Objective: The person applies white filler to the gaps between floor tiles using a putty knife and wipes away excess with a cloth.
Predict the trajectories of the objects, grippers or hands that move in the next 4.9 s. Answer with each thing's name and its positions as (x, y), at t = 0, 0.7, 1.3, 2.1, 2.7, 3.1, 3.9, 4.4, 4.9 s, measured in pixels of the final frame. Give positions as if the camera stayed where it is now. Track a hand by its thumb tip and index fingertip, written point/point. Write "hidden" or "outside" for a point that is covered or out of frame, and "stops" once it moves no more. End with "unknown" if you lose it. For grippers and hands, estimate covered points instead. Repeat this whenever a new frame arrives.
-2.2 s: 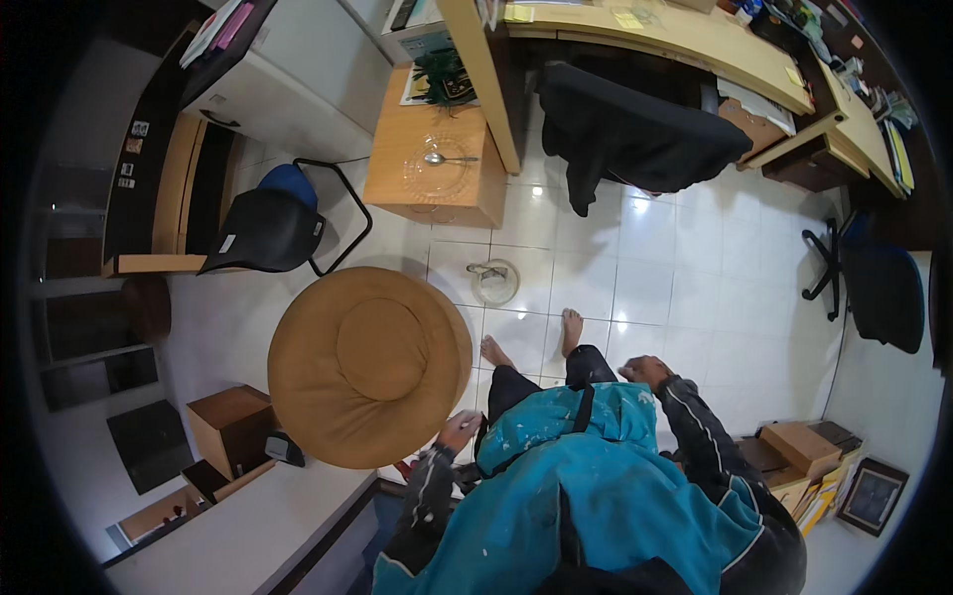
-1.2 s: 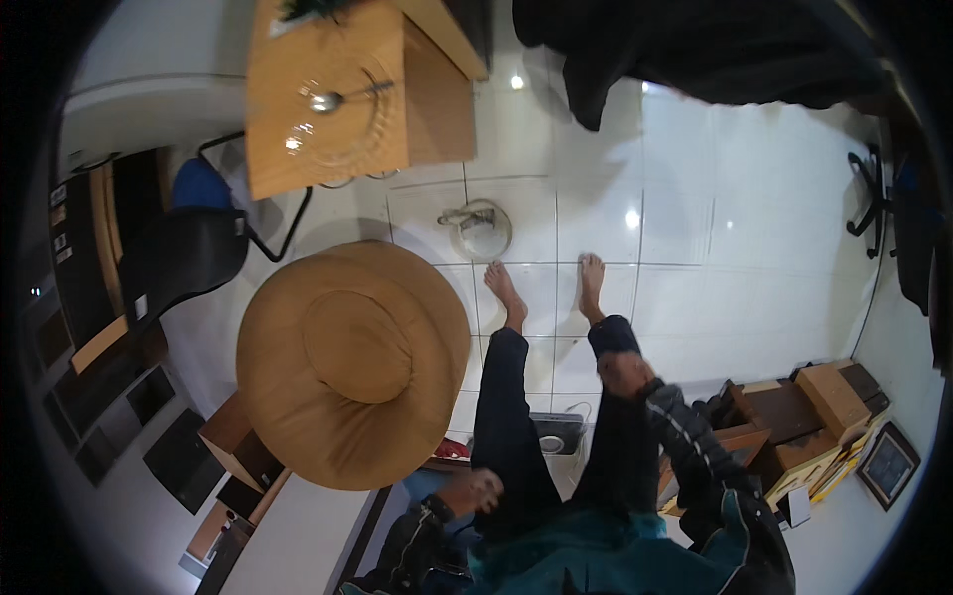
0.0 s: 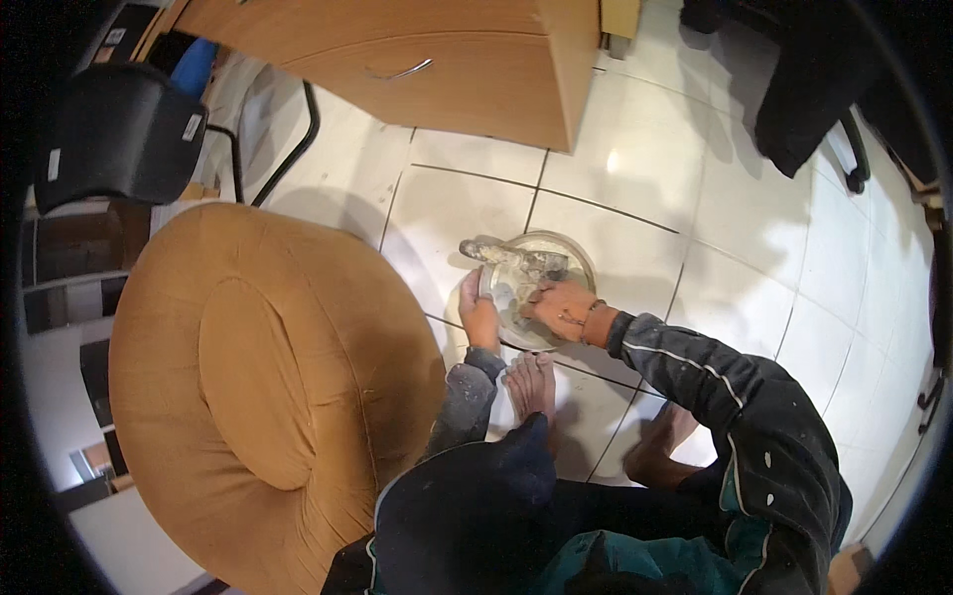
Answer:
wooden drawer cabinet: (439, 62) (439, 62) (439, 62) outside outside outside outside outside outside
flat filler-covered scraper: (533, 293) (544, 319) (588, 309) stops
left hand: (484, 296)/(475, 272) (438, 242)/(420, 220) outside outside outside outside outside (240, 74)/(283, 53) (226, 80)/(273, 66)
right hand: (544, 320)/(532, 316) (559, 317)/(554, 286) (588, 86)/(589, 63) (577, 5)/outside outside outside (556, 14)/outside outside (550, 20)/outside

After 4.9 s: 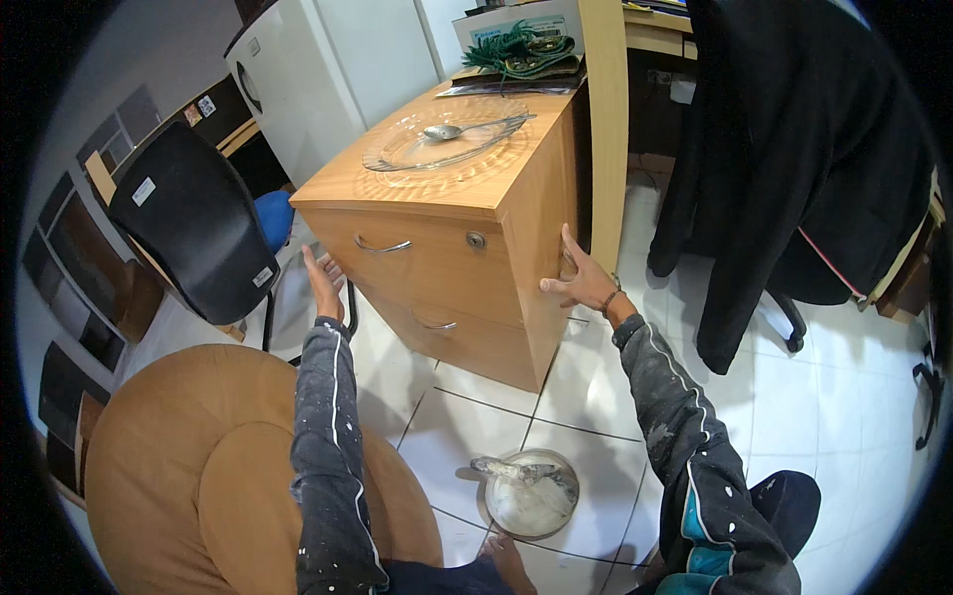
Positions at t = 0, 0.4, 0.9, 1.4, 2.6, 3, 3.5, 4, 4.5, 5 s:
wooden drawer cabinet: (454, 238) (436, 241) (406, 263) (384, 260) (362, 304) stops
flat filler-covered scraper: (552, 497) (552, 497) (552, 497) (552, 497) (552, 497) (557, 480) (574, 390) (542, 362) (519, 357) (558, 365)
left hand: (302, 249)/(333, 252) (295, 278)/(321, 277) (278, 303)/(289, 307) (241, 311)/(242, 307) (209, 303)/(220, 288) (364, 358)/(388, 351) (405, 430)/(410, 421) (392, 443)/(398, 436) (397, 462)/(411, 464) (498, 340)/(503, 329)
right hand: (541, 286)/(566, 229) (544, 282)/(557, 227) (503, 293)/(517, 254) (420, 335)/(444, 273) (548, 472)/(553, 458) (571, 485)/(567, 478) (609, 378)/(602, 381) (574, 360)/(560, 362) (536, 373)/(522, 370) (573, 389)/(563, 385)

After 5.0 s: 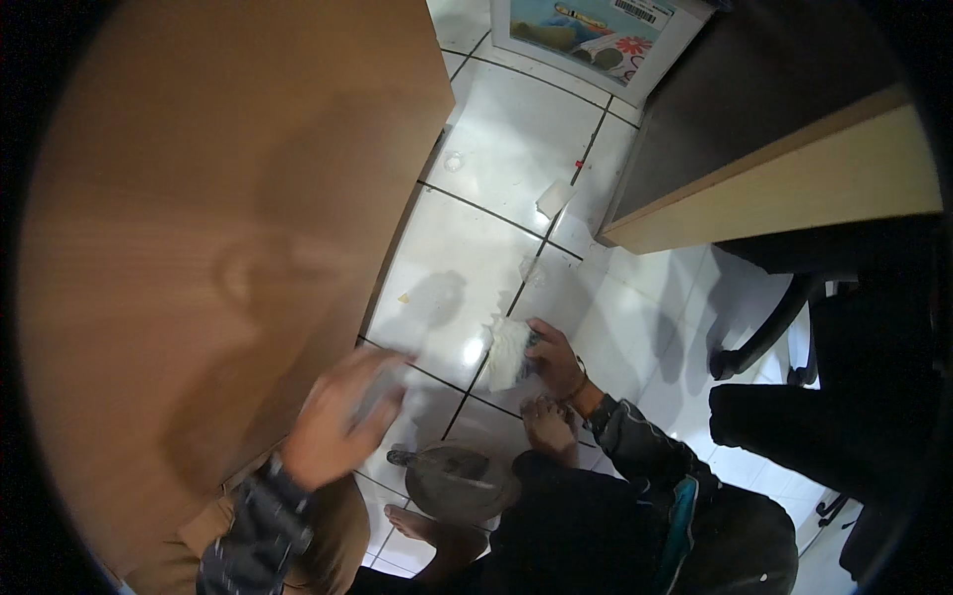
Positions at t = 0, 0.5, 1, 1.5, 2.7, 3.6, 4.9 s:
flat filler-covered scraper: (508, 353) (569, 366) (540, 381) (547, 381) (544, 398) (575, 386) (572, 248)
left hand: (396, 392)/(409, 358) (597, 181)/(601, 155) (518, 203)/(506, 165) (597, 174)/(602, 148) (599, 208)/(601, 169) (564, 293)/(566, 250) (484, 332)/(476, 290)
right hand: (526, 353)/(514, 338) (578, 371)/(569, 351) (560, 381)/(546, 359) (563, 382)/(550, 357) (561, 392)/(542, 369) (590, 388)/(575, 366) (588, 268)/(581, 243)

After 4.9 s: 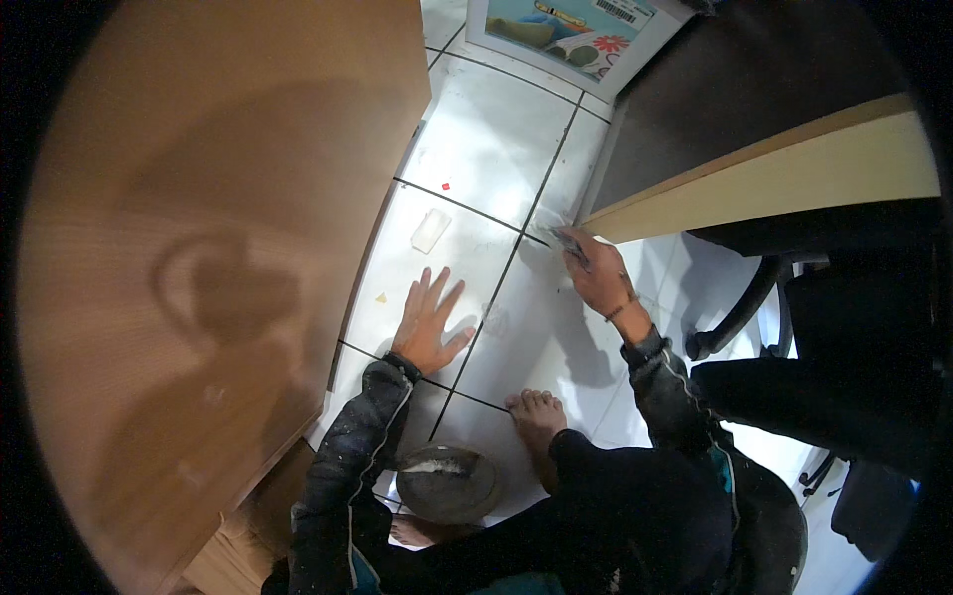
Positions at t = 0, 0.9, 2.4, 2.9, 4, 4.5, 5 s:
flat filler-covered scraper: (554, 238) (538, 237) (515, 252) (517, 235) (477, 361) (510, 259) (476, 348)
left hand: (467, 326)/(457, 283) (476, 349)/(470, 306) (502, 348)/(507, 331) (406, 349)/(409, 340) (380, 403)/(394, 372) (365, 420)/(394, 380) (369, 421)/(394, 380)
right hand: (571, 257)/(563, 233) (559, 241)/(548, 217) (544, 261)/(513, 248) (541, 243)/(518, 226) (505, 351)/(480, 350) (532, 264)/(506, 256) (502, 352)/(477, 353)

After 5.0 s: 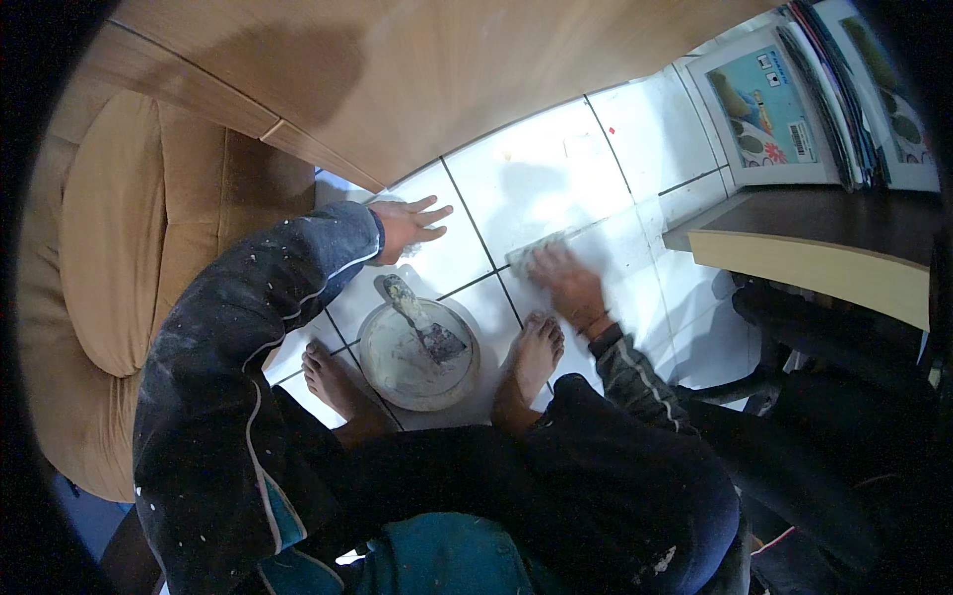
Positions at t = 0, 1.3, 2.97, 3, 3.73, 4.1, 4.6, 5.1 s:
flat filler-covered scraper: (533, 256) (488, 278) (640, 218) (647, 218) (664, 169) (672, 186) (653, 201) (672, 185)
left hand: (387, 245)/(440, 229) (386, 245)/(440, 229) (381, 259)/(441, 229) (380, 260)/(441, 229) (495, 216)/(499, 195) (505, 224)/(507, 198) stops
right hand: (550, 276)/(532, 260) (501, 293)/(480, 270) (643, 237)/(648, 210) (647, 238)/(656, 210) (668, 174)/(671, 163) (680, 177)/(678, 178) (660, 200)/(660, 201) (688, 182)/(688, 184)

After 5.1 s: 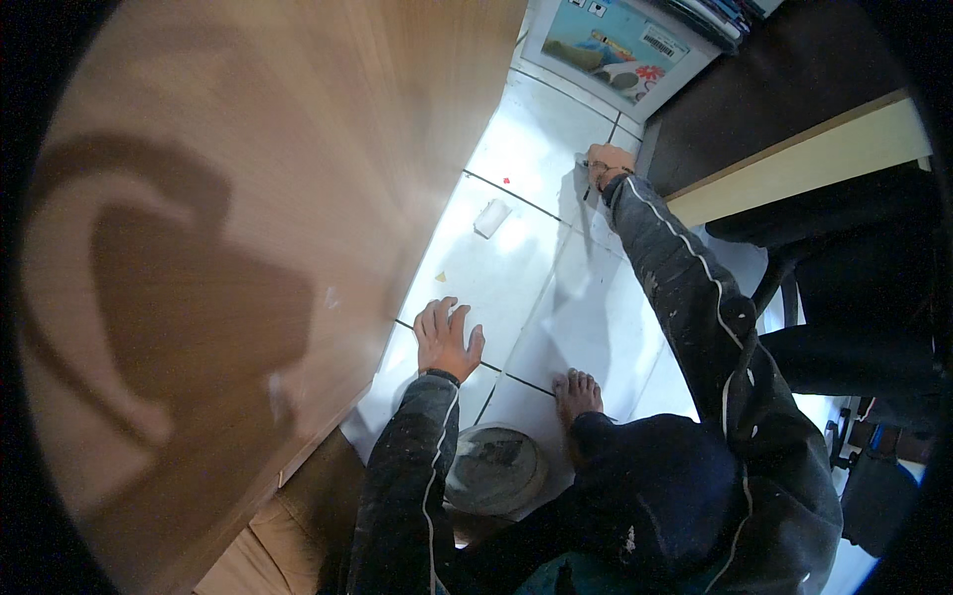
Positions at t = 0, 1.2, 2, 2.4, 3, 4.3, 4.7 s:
flat filler-covered scraper: (585, 174) (580, 168) (582, 170) (637, 137) (580, 153) (556, 161) (532, 274)
left hand: (477, 329)/(465, 309) (473, 332)/(460, 311) (473, 332)/(463, 314) (494, 327)/(485, 308) (474, 327)/(464, 309) (458, 336)/(447, 319) (469, 328)/(457, 308)
right hand: (595, 161)/(597, 160) (588, 161)/(587, 160) (599, 163)/(597, 167) (644, 122)/(641, 125) (582, 150)/(585, 151) (559, 155)/(564, 155) (549, 292)/(545, 284)

